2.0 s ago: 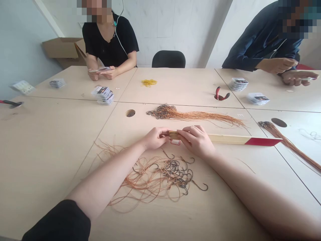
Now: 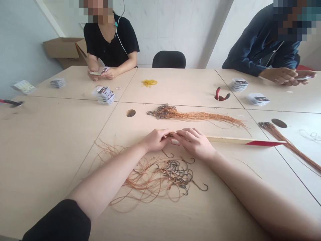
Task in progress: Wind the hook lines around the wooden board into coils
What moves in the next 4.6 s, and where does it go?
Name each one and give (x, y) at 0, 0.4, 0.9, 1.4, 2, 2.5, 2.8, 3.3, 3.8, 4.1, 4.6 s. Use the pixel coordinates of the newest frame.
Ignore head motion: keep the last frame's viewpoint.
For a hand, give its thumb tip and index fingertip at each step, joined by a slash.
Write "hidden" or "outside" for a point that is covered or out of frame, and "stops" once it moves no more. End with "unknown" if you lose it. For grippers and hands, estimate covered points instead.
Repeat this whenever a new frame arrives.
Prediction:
right hand: (180, 141)/(172, 134) (180, 142)/(173, 137) (180, 143)/(174, 139) (180, 143)/(173, 139) (179, 143)/(173, 140) (180, 142)/(174, 138) (180, 142)/(175, 139) (181, 142)/(177, 140) (181, 145)/(175, 142) (181, 145)/(175, 142) (181, 140)/(178, 139)

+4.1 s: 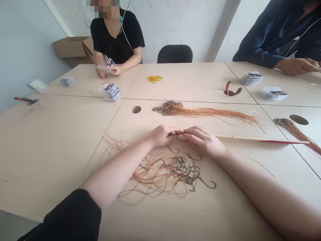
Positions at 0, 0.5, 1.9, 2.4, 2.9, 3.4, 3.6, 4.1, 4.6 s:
wooden board with red end: (235, 138) (236, 133) (241, 136) (242, 137) (242, 139) (241, 139) (241, 139) (238, 138) (237, 137)
left hand: (176, 135)/(184, 132) (177, 132)/(183, 129) (187, 133)/(188, 128) (188, 132)/(189, 128) (187, 134)/(189, 129) (188, 134)/(191, 130) (188, 134)/(190, 130) (183, 132)/(187, 128) (184, 131)/(186, 127)
right hand: (187, 140)/(181, 137) (188, 135)/(184, 134) (195, 131)/(190, 129) (195, 131)/(190, 129) (197, 132)/(190, 129) (198, 137)/(191, 129) (197, 137)/(191, 129) (194, 136)/(187, 128) (195, 134)/(188, 127)

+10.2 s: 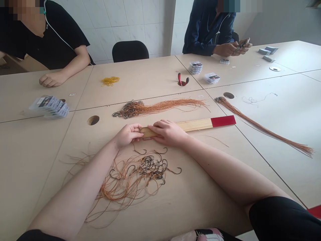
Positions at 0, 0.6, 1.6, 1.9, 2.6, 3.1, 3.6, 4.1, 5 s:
left hand: (145, 135)/(145, 132) (144, 134)/(148, 127) (144, 134)/(148, 126) (144, 134)/(148, 126) (144, 134)/(148, 126) (144, 134)/(148, 127) (144, 135)/(148, 126) (144, 135)/(148, 126) (145, 135)/(148, 130)

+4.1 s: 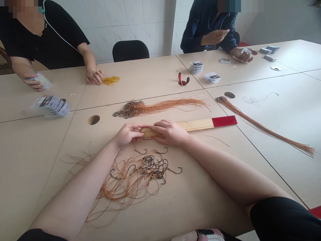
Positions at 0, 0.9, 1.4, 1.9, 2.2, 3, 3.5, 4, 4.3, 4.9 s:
right hand: (156, 137)/(149, 128) (155, 136)/(150, 129) (154, 132)/(152, 131) (156, 129)/(155, 131) (156, 130)/(155, 131) (157, 133)/(155, 131) (157, 133)/(154, 131) (156, 133)/(155, 132) (157, 132)/(155, 131) (157, 130)/(152, 128)

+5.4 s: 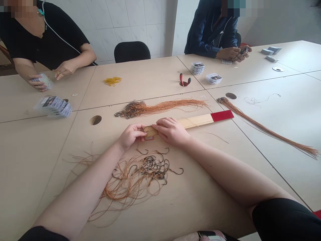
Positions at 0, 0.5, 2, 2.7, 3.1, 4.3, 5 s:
left hand: (147, 134)/(150, 132) (147, 133)/(149, 133) (145, 129)/(144, 129) (147, 130)/(139, 130) (148, 130)/(141, 132) (146, 132)/(148, 130) (148, 134)/(150, 133)
right hand: (158, 131)/(152, 126) (154, 137)/(152, 125) (153, 130)/(151, 125) (154, 133)/(152, 124) unknown

